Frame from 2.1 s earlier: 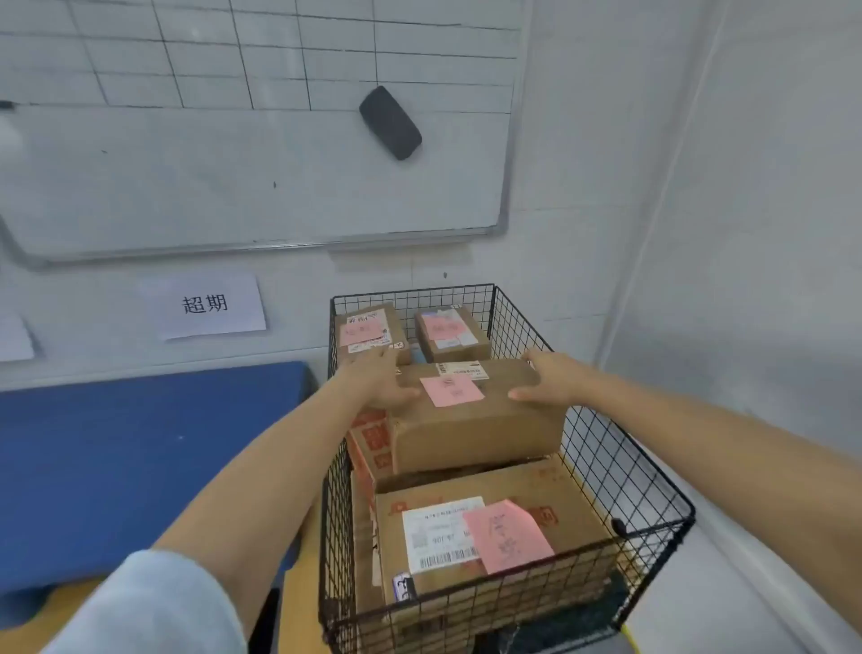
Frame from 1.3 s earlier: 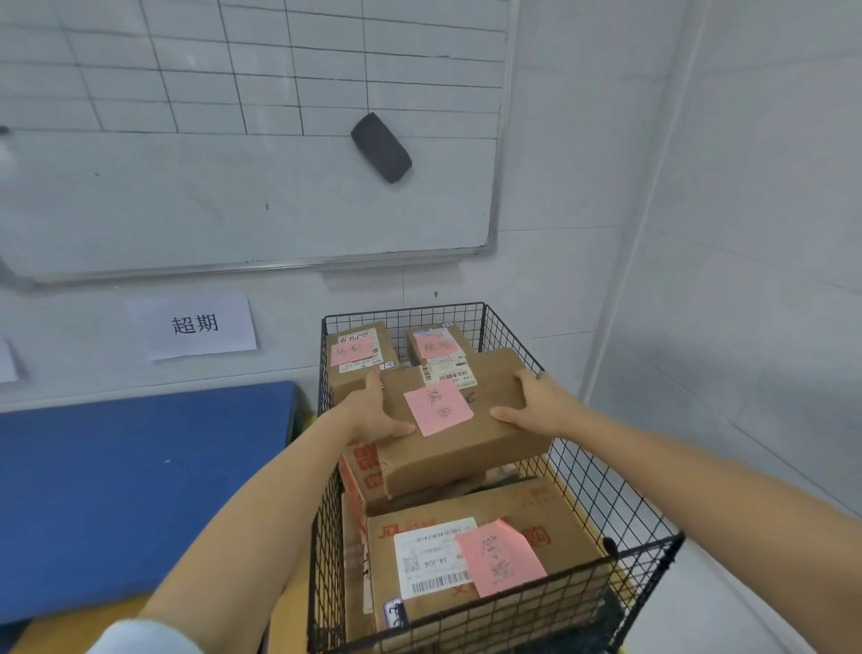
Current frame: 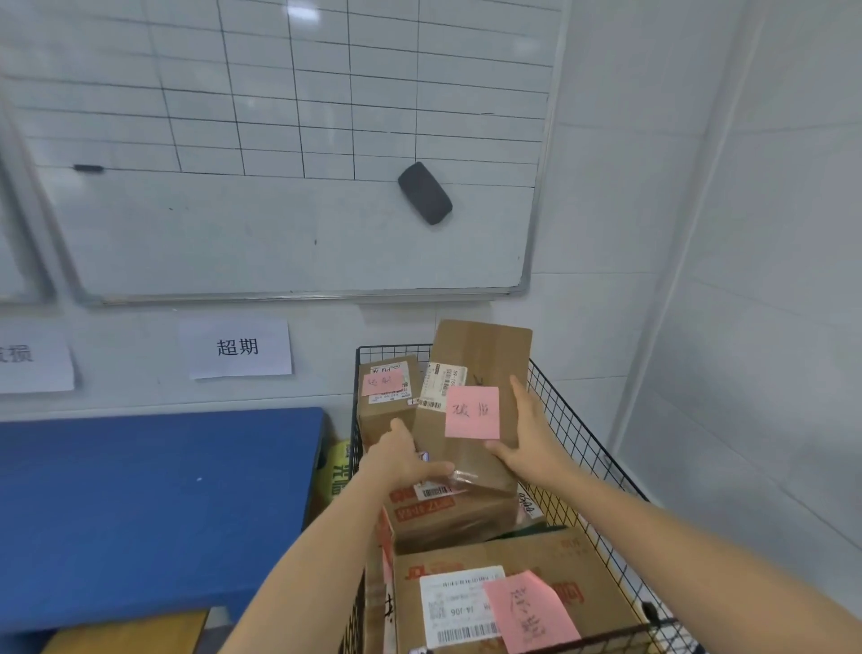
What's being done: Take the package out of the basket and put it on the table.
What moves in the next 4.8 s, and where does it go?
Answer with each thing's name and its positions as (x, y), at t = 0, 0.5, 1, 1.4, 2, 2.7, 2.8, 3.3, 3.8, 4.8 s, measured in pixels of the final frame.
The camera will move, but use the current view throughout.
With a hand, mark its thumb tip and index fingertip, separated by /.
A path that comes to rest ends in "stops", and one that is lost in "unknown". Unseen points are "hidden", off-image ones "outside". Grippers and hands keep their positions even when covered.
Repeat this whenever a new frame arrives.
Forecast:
long plain cardboard box with pink note: (471, 402) (477, 414) (479, 413) (481, 412) (480, 365) (383, 308) (340, 305) (35, 325) outside outside
left hand: (453, 469)/(402, 428) (465, 476)/(440, 396) (483, 470)/(446, 398) (482, 470)/(441, 402) (487, 428)/(435, 357) (392, 376)/(328, 299) (352, 373)/(283, 294) (30, 396)/outside outside outside
right hand: (483, 443)/(513, 375) (490, 457)/(519, 391) (490, 456)/(518, 395) (488, 456)/(519, 398) (498, 405)/(525, 347) (443, 358)/(459, 292) (410, 360)/(425, 292) (103, 352)/(132, 289) outside outside

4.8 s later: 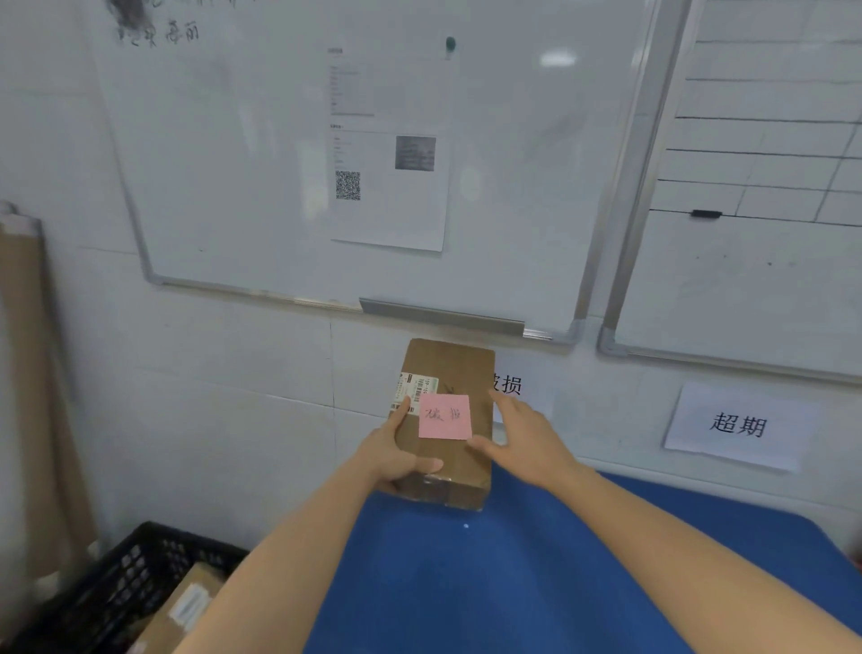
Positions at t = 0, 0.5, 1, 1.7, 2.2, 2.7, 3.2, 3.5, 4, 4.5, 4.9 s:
long plain cardboard box with pink note: (443, 422) (440, 465) (429, 466) (426, 471) (424, 470) (428, 438) stops
left hand: (442, 467)/(404, 398) (433, 496)/(398, 436) (414, 480)/(388, 434) (409, 486)/(386, 438) (404, 449)/(390, 395) (436, 408)/(427, 346) (580, 429)/(564, 366) (797, 472)/(758, 393) outside outside outside
right hand: (469, 434)/(490, 384) (434, 505)/(454, 464) (424, 489)/(435, 461) (425, 501)/(436, 477) (434, 479)/(448, 440) (508, 399)/(531, 348) (678, 439)/(706, 372) outside outside outside outside

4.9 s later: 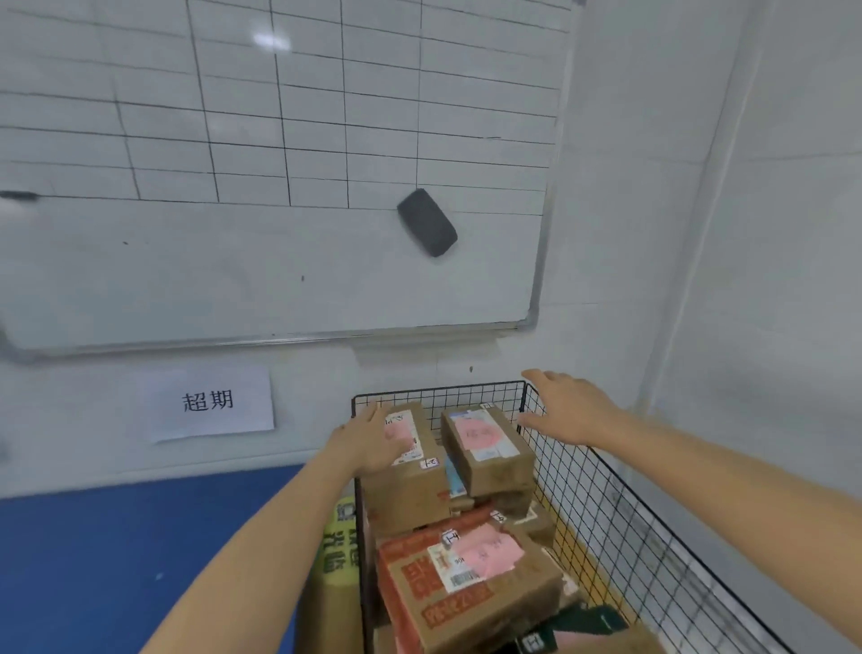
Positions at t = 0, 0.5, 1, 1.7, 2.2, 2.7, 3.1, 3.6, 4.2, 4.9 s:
small cardboard box with white label and pink note: (404, 461) (404, 461) (404, 461) (422, 455) (418, 453) (418, 451) (420, 452) (427, 422) (418, 379) (353, 364)
left hand: (410, 439)/(387, 401) (415, 442)/(410, 425) (430, 453)/(414, 430) (459, 481)/(394, 418) (454, 484)/(384, 424) (445, 483)/(379, 426) (448, 479)/(380, 425) (458, 455)/(394, 395) (446, 413)/(376, 349) (384, 395)/(306, 329)
right hand: (508, 411)/(521, 366) (461, 431)/(460, 396) (432, 459)/(427, 424) (449, 482)/(441, 410) (444, 480)/(440, 426) (444, 476)/(438, 423) (452, 504)/(443, 422) (457, 478)/(452, 399) (447, 411)/(448, 348) (430, 365)/(435, 313)

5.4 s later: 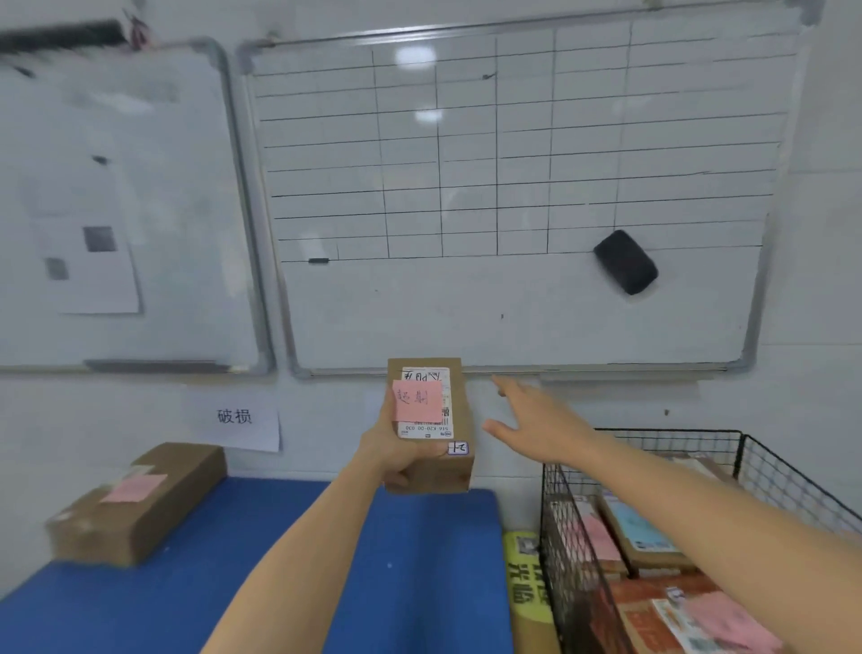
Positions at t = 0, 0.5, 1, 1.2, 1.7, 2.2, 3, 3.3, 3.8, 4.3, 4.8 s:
small cardboard box with white label and pink note: (428, 421) (370, 447) (353, 472) (356, 473) (352, 484) stops
left hand: (451, 448)/(404, 388) (373, 460)/(343, 412) (353, 481)/(339, 442) (354, 481)/(342, 443) (346, 490)/(338, 454) (347, 490)/(337, 457) (350, 428)/(352, 392) (376, 416)/(382, 381) (513, 434)/(510, 392) (666, 523)/(633, 465) (725, 565)/(684, 501)
right hand: (483, 418)/(491, 370) (395, 433)/(414, 391) (367, 461)/(390, 422) (352, 478)/(369, 440) (347, 498)/(356, 463) (346, 498)/(356, 472) (372, 431)/(391, 391) (406, 405)/(428, 366) (557, 443)/(581, 391) (759, 548)/(762, 478) (809, 596)/(789, 516)

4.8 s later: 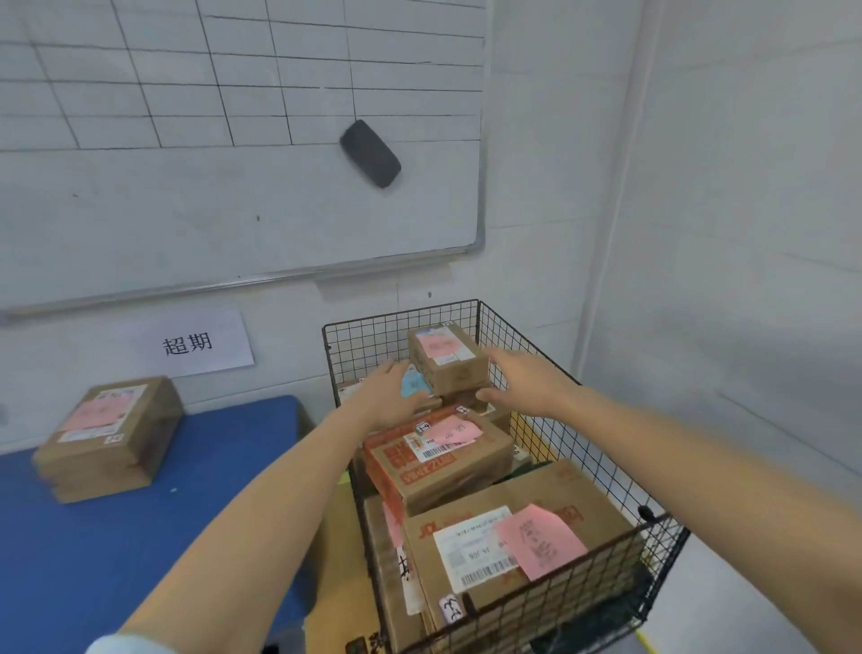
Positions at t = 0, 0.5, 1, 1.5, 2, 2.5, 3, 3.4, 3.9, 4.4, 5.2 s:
red-printed cardboard box with pink note: (439, 456) (439, 456) (435, 464) (431, 456) (427, 423) (421, 370) (421, 361) (419, 364) (413, 344) (415, 358) (423, 326)
left hand: (428, 391)/(410, 354) (435, 411)/(406, 382) (427, 435)/(400, 408) (422, 433)/(398, 414) (416, 400)/(393, 391) (405, 346)/(386, 344) (409, 355)/(383, 342) (404, 357)/(376, 356) (410, 355)/(385, 359) (413, 363)/(394, 368) (391, 318)/(390, 334)
right hand: (473, 394)/(469, 346) (476, 430)/(463, 390) (484, 464)/(458, 420) (485, 457)/(458, 413) (486, 420)/(459, 363) (478, 367)/(458, 313) (471, 337)/(447, 307) (447, 339)/(447, 320) (431, 349)/(431, 315) (426, 353)/(425, 323) (443, 326)/(461, 298)

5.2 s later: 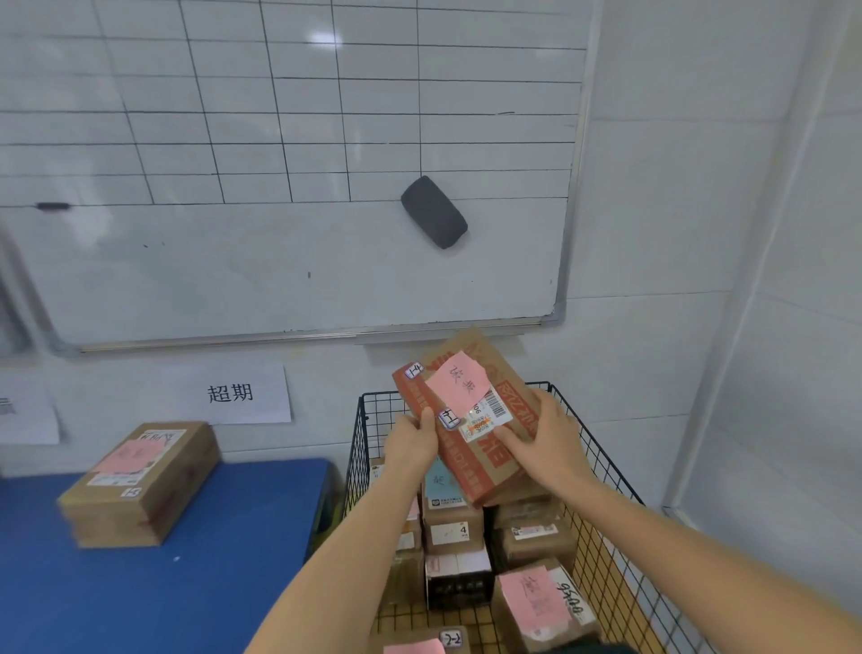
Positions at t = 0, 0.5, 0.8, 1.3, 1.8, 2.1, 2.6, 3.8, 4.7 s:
red-printed cardboard box with pink note: (471, 414) (479, 405) (483, 418) (490, 414) (485, 413) (479, 400) (451, 364) outside outside
left hand: (428, 406)/(426, 423) (456, 434)/(415, 408) (462, 428)/(413, 417) (478, 430)/(429, 386) (477, 437)/(426, 407) (461, 428)/(414, 391) (411, 389)/(367, 348) outside outside
right hand: (490, 428)/(520, 390) (510, 415)/(551, 372) (520, 419)/(538, 394) (502, 440)/(534, 393) (505, 456)/(521, 405) (504, 444)/(520, 388) (484, 415)/(499, 352) outside outside

